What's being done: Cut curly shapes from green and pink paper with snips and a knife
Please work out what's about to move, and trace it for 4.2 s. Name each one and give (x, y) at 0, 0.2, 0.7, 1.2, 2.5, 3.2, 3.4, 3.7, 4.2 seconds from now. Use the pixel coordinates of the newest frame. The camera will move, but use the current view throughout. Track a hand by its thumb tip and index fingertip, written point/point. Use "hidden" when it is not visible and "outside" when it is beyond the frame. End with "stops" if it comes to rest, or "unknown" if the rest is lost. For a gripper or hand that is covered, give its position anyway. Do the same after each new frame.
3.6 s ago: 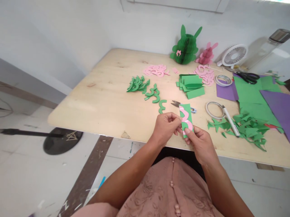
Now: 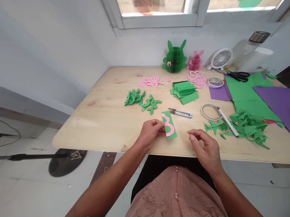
left hand: (168, 123)/(164, 127) (168, 125)/(166, 129) (167, 128)/(167, 131) (167, 128)/(167, 130) (165, 128)/(165, 130) (160, 128)/(161, 132) (162, 135)/(165, 132) (165, 144)/(169, 134) (166, 145)/(167, 135)
right hand: (191, 136)/(188, 136) (186, 140)/(181, 138) (178, 138)/(174, 137) (175, 138)/(171, 135) (172, 138)/(168, 134) (172, 138)/(167, 134) stops

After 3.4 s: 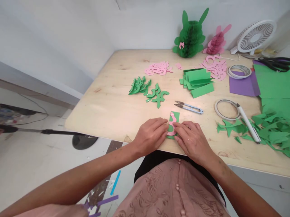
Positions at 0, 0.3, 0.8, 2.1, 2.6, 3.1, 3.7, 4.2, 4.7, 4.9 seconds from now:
left hand: (165, 131)/(170, 128) (168, 141)/(174, 131) stops
right hand: (176, 136)/(172, 131) (175, 137)/(173, 133) (176, 137)/(173, 132) (176, 136)/(173, 133) (176, 137)/(173, 133) (177, 136)/(173, 133) (176, 135)/(172, 132) (175, 129)/(171, 126) stops

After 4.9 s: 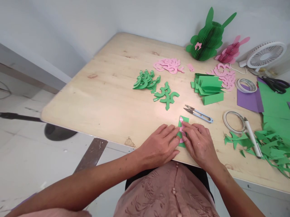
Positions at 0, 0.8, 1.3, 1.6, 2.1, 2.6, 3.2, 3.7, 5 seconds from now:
left hand: (179, 150)/(179, 140) (178, 149)/(182, 142) (177, 154)/(181, 144) (178, 154)/(182, 143) (178, 154)/(182, 143) (178, 154)/(182, 144) (175, 143)/(182, 137) (176, 137)/(179, 137) (178, 141)/(179, 137)

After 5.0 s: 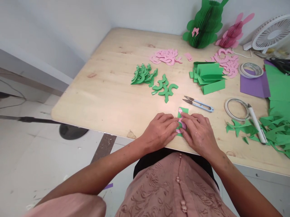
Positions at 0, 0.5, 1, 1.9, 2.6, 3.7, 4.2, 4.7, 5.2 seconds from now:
left hand: (177, 132)/(179, 128) (177, 131)/(179, 127) (177, 131)/(179, 128) (176, 132)/(181, 123) (176, 129)/(181, 121) (177, 130)/(181, 121) (174, 124)/(181, 119) (182, 107)/(178, 103) (184, 106)/(179, 100)

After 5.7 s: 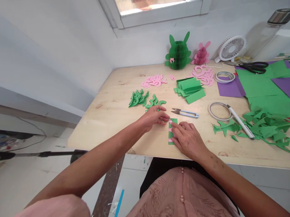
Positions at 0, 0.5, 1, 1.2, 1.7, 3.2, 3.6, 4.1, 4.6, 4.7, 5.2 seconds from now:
left hand: (168, 115)/(166, 111) (170, 116)/(166, 111) (171, 121)/(170, 116) (171, 123)/(171, 117) (170, 122)/(171, 117) (169, 122)/(170, 115) (169, 121)/(170, 115) (169, 121)/(170, 114) (169, 121)/(169, 114) (169, 121)/(169, 115) (169, 121)/(166, 114)
right hand: (172, 137)/(172, 133) (173, 137)/(172, 132) (173, 137)/(172, 133) (173, 137)/(172, 133) (172, 137)/(172, 132) (172, 137)/(172, 133) (173, 136)/(172, 132) (173, 137)/(172, 133) (173, 137)/(172, 132) (174, 137)/(171, 131) (180, 127)/(179, 119)

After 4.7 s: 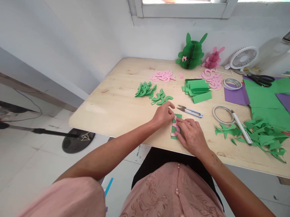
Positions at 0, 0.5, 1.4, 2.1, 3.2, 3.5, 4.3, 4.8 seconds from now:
folded green paper strip: (176, 127) (177, 126) (182, 128) (183, 122) stops
pink curly paper template: (175, 125) (175, 126) (180, 127) (182, 121) stops
left hand: (173, 117)/(174, 111) (175, 116)/(173, 108) (180, 116)/(176, 108) (179, 114)/(179, 115) (181, 110)/(180, 112) stops
right hand: (177, 132)/(175, 126) (185, 123)/(184, 116) (178, 120)/(180, 125) (180, 114)/(178, 115) stops

